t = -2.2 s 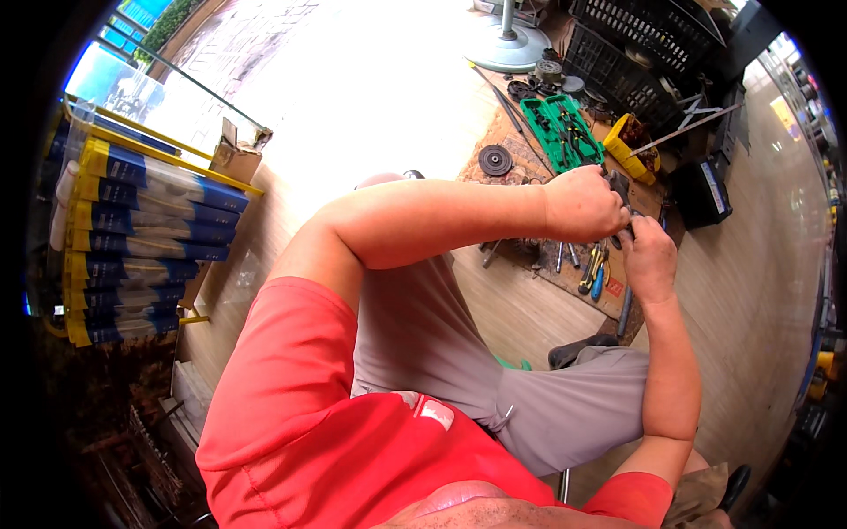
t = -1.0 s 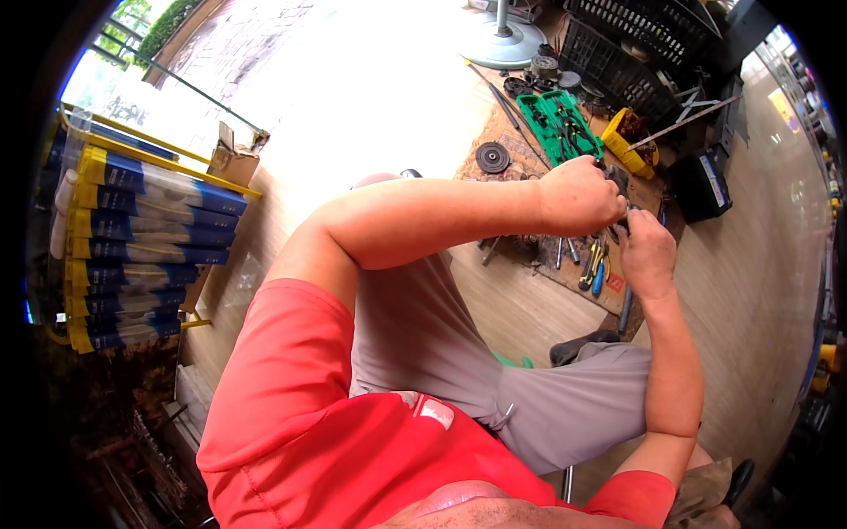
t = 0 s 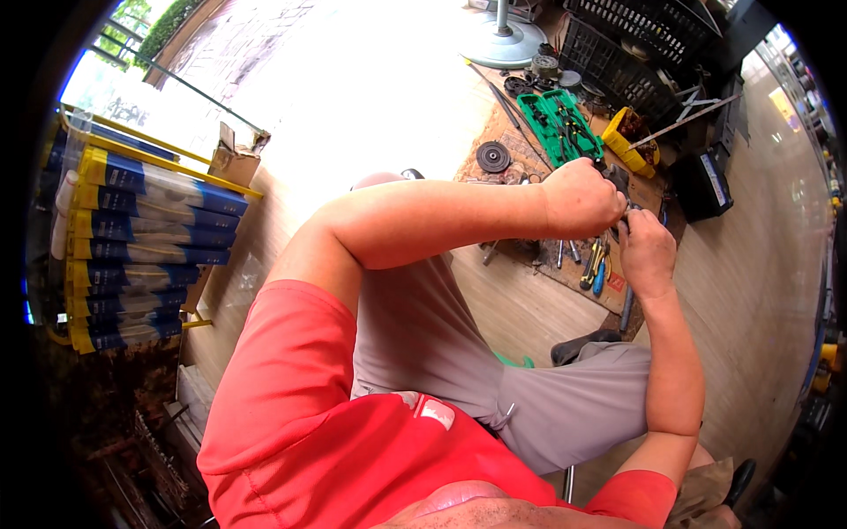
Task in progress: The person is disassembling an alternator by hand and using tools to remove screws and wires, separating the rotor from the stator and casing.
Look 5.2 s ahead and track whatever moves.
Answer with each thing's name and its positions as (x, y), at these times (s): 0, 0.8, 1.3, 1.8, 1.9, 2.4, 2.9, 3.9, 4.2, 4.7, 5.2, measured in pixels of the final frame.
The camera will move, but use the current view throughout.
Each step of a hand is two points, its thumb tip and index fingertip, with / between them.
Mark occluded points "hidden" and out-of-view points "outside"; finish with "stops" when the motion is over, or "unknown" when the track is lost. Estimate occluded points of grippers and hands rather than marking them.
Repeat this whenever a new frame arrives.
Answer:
thin copper wire: (626, 214) (639, 202) (646, 189) (644, 197) stops
left hand: (603, 213)/(596, 210) (615, 203)/(609, 199) (629, 197)/(616, 186) (635, 197)/(619, 191) (636, 199)/(619, 196) (632, 209)/(615, 202) (629, 207)/(615, 197) stops
right hand: (621, 226)/(630, 224) (643, 202)/(637, 208) (659, 199)/(650, 198) (656, 202)/(649, 198) (656, 203)/(651, 199) (657, 200)/(653, 198) stops

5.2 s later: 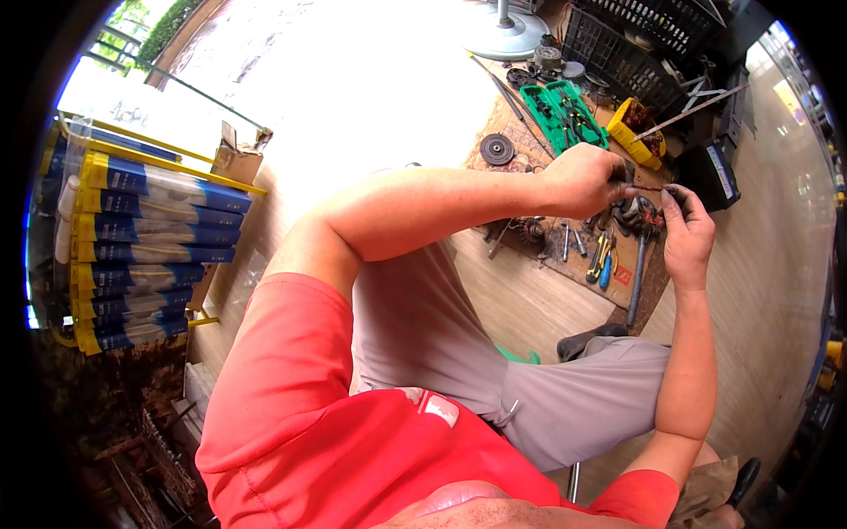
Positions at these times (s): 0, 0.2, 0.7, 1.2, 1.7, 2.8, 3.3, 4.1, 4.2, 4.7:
left hand: (633, 196)/(619, 183) (634, 197)/(619, 187) (639, 208)/(621, 201) (634, 200)/(618, 186) (638, 204)/(620, 195) (638, 203)/(622, 197) (638, 198)/(622, 185) (637, 216)/(620, 205) (636, 211)/(621, 197) (636, 200)/(623, 191)

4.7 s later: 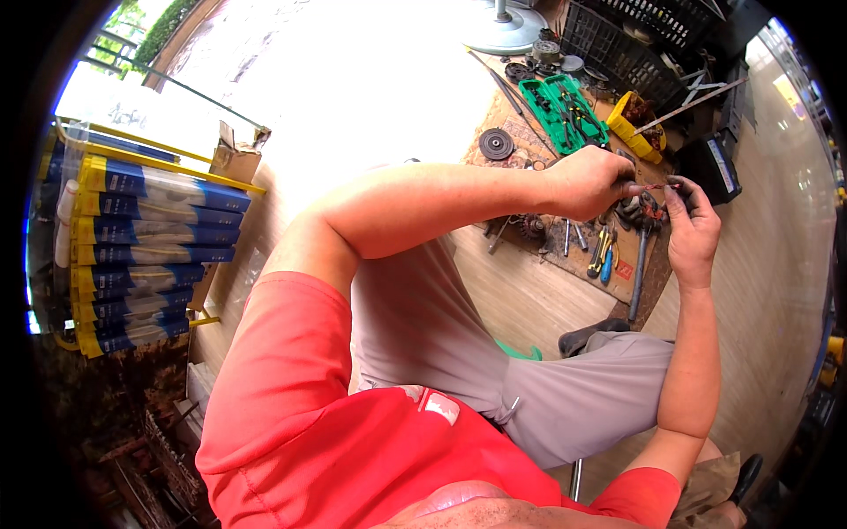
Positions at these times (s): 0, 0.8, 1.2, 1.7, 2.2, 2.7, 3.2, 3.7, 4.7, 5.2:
left hand: (637, 194)/(624, 185) (635, 196)/(619, 186) (644, 201)/(630, 208) (638, 207)/(622, 191) (632, 204)/(623, 190) (633, 205)/(623, 191) (630, 202)/(618, 193) (638, 206)/(626, 194) (646, 191)/(635, 200) (636, 202)/(622, 189)

